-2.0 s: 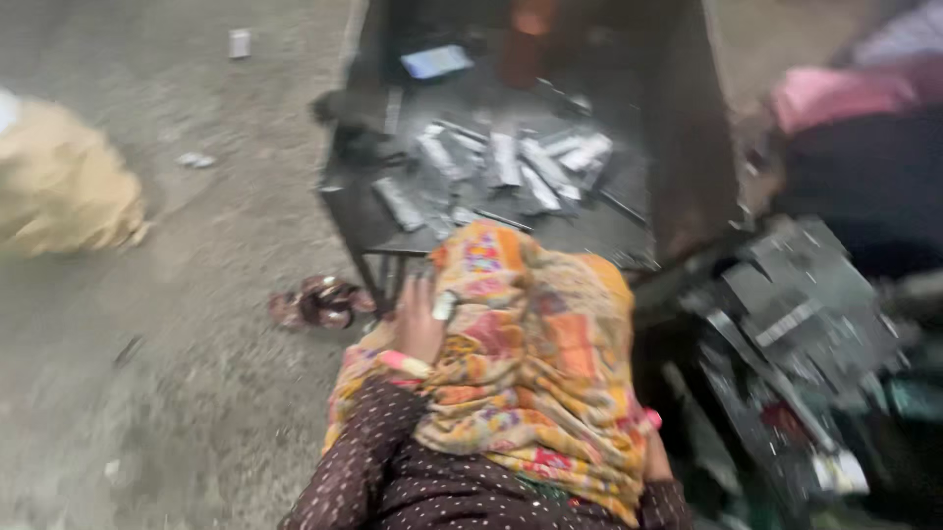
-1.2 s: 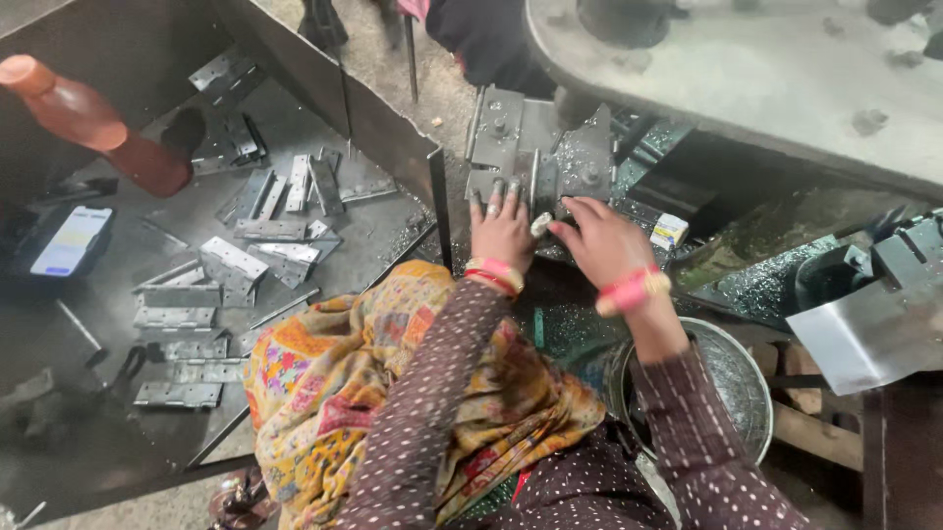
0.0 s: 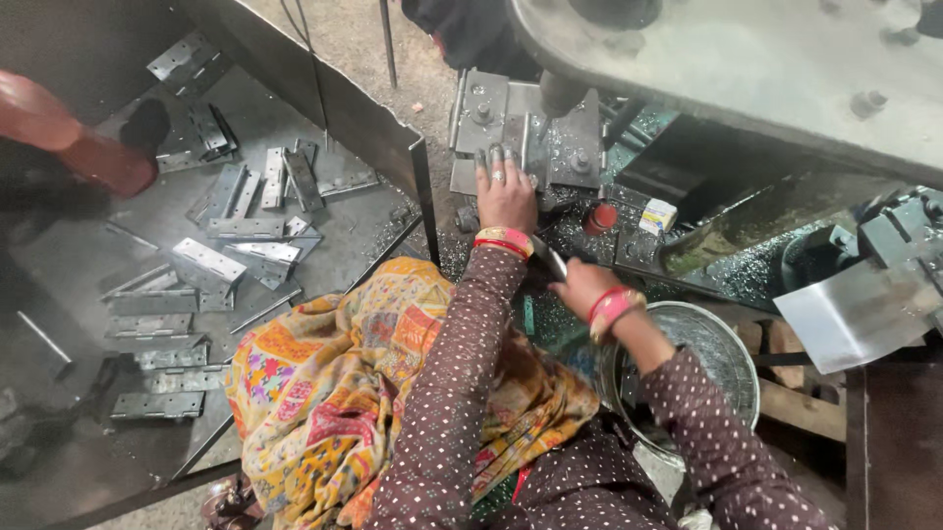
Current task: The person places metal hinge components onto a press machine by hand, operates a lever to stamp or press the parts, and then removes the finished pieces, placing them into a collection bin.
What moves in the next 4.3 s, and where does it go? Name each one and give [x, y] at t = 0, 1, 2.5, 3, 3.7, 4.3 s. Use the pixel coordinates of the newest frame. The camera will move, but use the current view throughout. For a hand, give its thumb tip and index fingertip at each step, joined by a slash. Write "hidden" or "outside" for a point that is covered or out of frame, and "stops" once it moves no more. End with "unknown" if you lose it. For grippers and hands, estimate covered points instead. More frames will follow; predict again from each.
steel hinge: [523, 147] [525, 140] [526, 126] [549, 191] [512, 171] [531, 162]
left hand: [524, 182]/[513, 166] [517, 190]/[513, 173] [515, 179]/[514, 167] [522, 224]/[521, 216] [483, 183]/[482, 164] [532, 202]/[518, 178]
right hand: [553, 287]/[574, 278] [548, 305]/[569, 297] [560, 273]/[590, 247] [573, 260]/[601, 237] [570, 268]/[591, 249] [560, 275]/[579, 258]

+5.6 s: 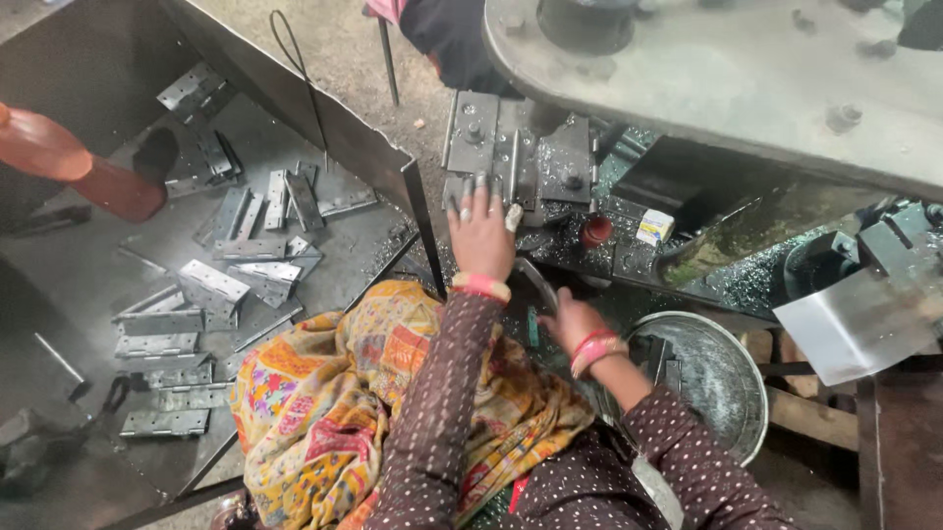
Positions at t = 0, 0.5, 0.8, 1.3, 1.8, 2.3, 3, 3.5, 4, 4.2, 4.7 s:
bent metal lever handle: [539, 284] [540, 276] [537, 287] [536, 287] [538, 277] [538, 271] [539, 270] [540, 275] [523, 271] stops
steel hinge: [514, 168] [516, 166] [514, 153] [512, 151] [516, 146] [516, 143] [518, 125] [509, 131] [504, 123] stops
left hand: [504, 223]/[494, 187] [522, 209]/[505, 192] [509, 202]/[501, 183] [505, 201]/[499, 183] [511, 189]/[506, 178] [512, 189]/[509, 180] [508, 171]/[508, 162] [481, 193]/[484, 182] [305, 216]/[298, 213] [306, 216]/[303, 214] [298, 208]/[286, 208]
right hand: [541, 322]/[564, 307] [537, 313]/[566, 296] [539, 318]/[561, 304] [537, 318]/[559, 309] [537, 312]/[563, 299] [537, 308]/[564, 287] [541, 307]/[568, 288] [543, 313]/[564, 298] [551, 284]/[563, 264] stops

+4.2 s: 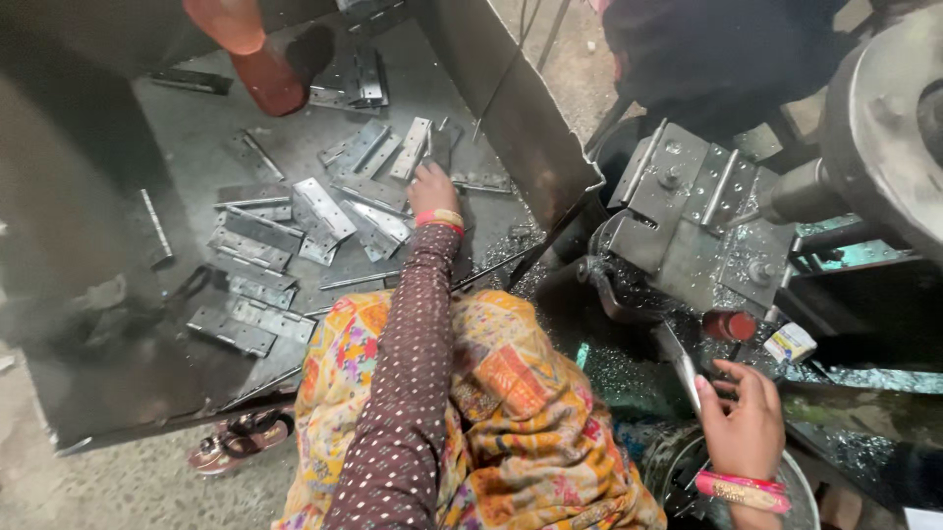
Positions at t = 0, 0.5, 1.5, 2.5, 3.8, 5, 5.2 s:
bent metal lever handle: [670, 347] [679, 352] [689, 354] [657, 346] [655, 362] [676, 347] [674, 351]
steel hinge: [442, 150] [440, 157] [714, 277] [709, 230] [733, 191] [743, 318] [748, 272]
left hand: [437, 176]/[434, 173] [433, 166]/[419, 159] [651, 324]/[659, 293] [680, 264]/[677, 242] [691, 234]/[692, 220] [704, 317]/[709, 307] [742, 295]/[743, 289]
right hand: [702, 379]/[720, 364] [705, 385]/[720, 367] [699, 382]/[711, 372] [648, 383]/[675, 378] [639, 405]/[668, 397] [656, 385]/[692, 370] [653, 388]/[687, 381]

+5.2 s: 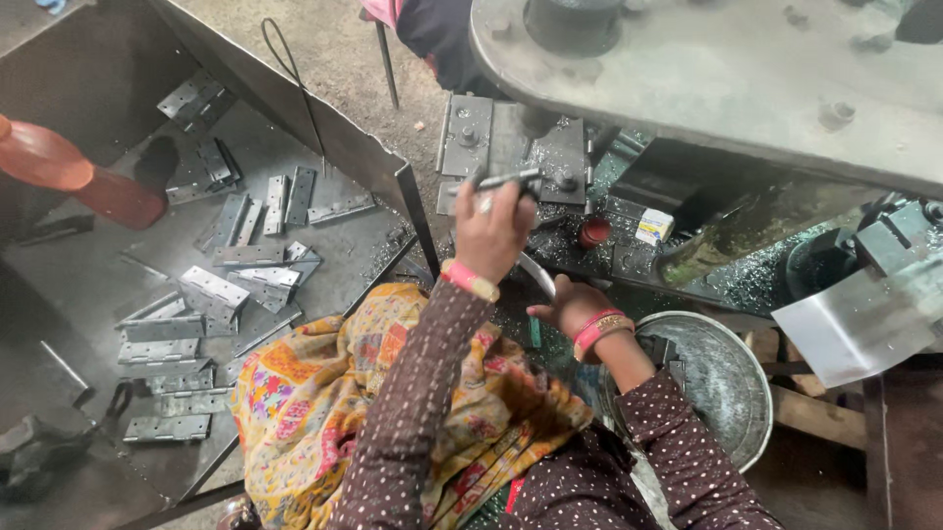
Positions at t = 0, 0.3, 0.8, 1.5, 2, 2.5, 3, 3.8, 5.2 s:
bent metal lever handle: [536, 274] [534, 270] [535, 277] [534, 282] [537, 286] [535, 292] [536, 293] [522, 277] [521, 273]
steel hinge: [508, 181] [494, 176] [506, 183] [503, 163] [506, 162] [506, 138] [508, 123] [499, 125] [499, 125]
steel hinge: [248, 256] [248, 256] [248, 256] [248, 256] [248, 256] [248, 256] [248, 256] [232, 261] [335, 191]
left hand: [525, 201]/[521, 196] [494, 201]/[473, 182] [506, 226]/[497, 203] [501, 205]/[494, 183] [503, 208]/[499, 191] [501, 198]/[500, 181] [501, 171]/[500, 156] [258, 247]/[256, 232] [331, 207]/[333, 198]
right hand: [531, 311]/[561, 293] [530, 310]/[562, 294] [535, 314]/[562, 297] [542, 326]/[559, 305] [536, 330]/[562, 301] [536, 328]/[558, 314] [539, 327]/[556, 312] [549, 282]/[561, 263] [543, 283]/[551, 264]

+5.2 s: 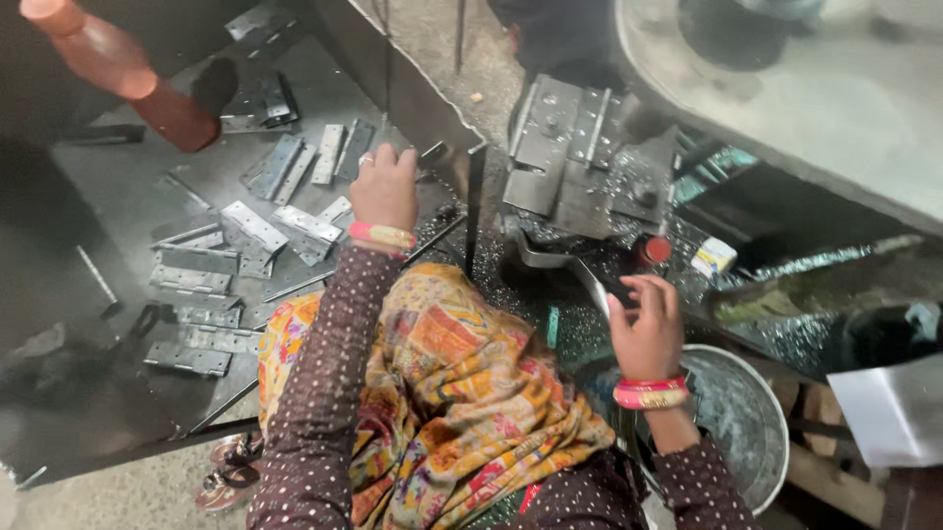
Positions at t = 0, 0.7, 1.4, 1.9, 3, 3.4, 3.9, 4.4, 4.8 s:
bent metal lever handle: [589, 283] [595, 279] [594, 283] [583, 307] [578, 303] [598, 283] [595, 282] [602, 293] [601, 289]
steel hinge: [420, 159] [572, 202] [592, 185] [592, 188] [595, 144] [604, 126] [601, 127] [604, 228] [557, 183]
left hand: [405, 173]/[409, 165] [554, 251]/[548, 210] [582, 237]/[575, 209] [572, 227]/[569, 204] [585, 189]/[578, 170] [584, 177]/[583, 162] [580, 185]/[580, 172] [586, 251]/[585, 243] [598, 207]/[595, 195]
right hand: [611, 298]/[625, 281] [614, 296]/[626, 281] [608, 301]/[620, 288] [574, 348]/[601, 329] [575, 339]/[597, 331] [589, 325]/[620, 310] [599, 309]/[628, 290] [624, 295]/[664, 273] [621, 297]/[661, 272]

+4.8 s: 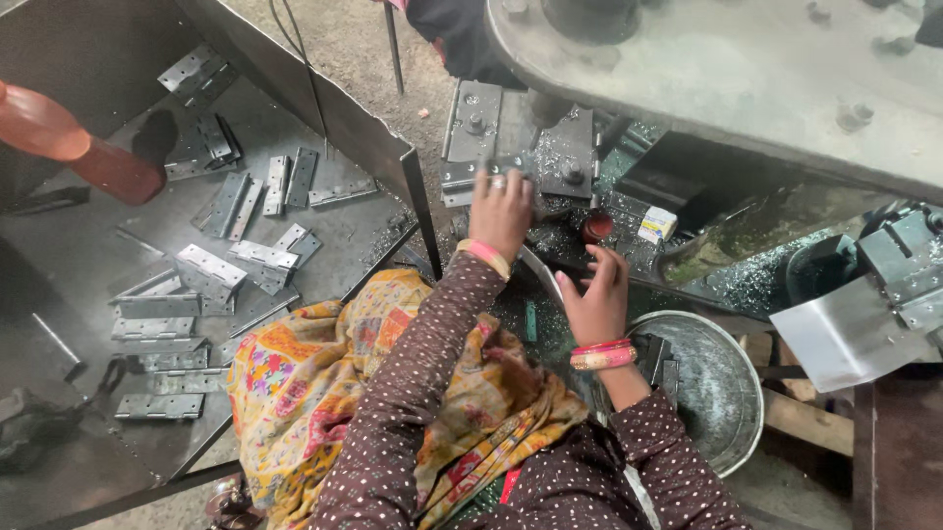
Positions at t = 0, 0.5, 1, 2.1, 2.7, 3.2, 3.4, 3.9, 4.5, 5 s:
bent metal lever handle: [541, 271] [536, 267] [532, 288] [534, 291] [536, 283] [541, 289] [537, 285] [537, 280] stops
steel hinge: [486, 178] [518, 189] [516, 170] [522, 135] [520, 117] [534, 117] [526, 113] [517, 126] stops
steel hinge: [262, 264] [262, 264] [262, 264] [262, 264] [262, 264] [262, 264] [262, 264] [237, 263] [364, 197] [479, 196]
left hand: [526, 195]/[522, 184] [528, 224]/[506, 196] [507, 218]/[502, 195] [517, 187]/[511, 169] [507, 162]/[507, 151] [519, 183]/[515, 181] [490, 180]/[484, 170] [276, 264]/[256, 255] [325, 211]/[313, 196] [464, 235]/[468, 199]
right hand: [560, 275]/[592, 246] [557, 282]/[579, 253] [531, 328]/[549, 310] [537, 325]/[556, 313] [536, 312]/[560, 302] [541, 326]/[564, 313] [540, 326]/[565, 315] [535, 313]/[568, 302] stops

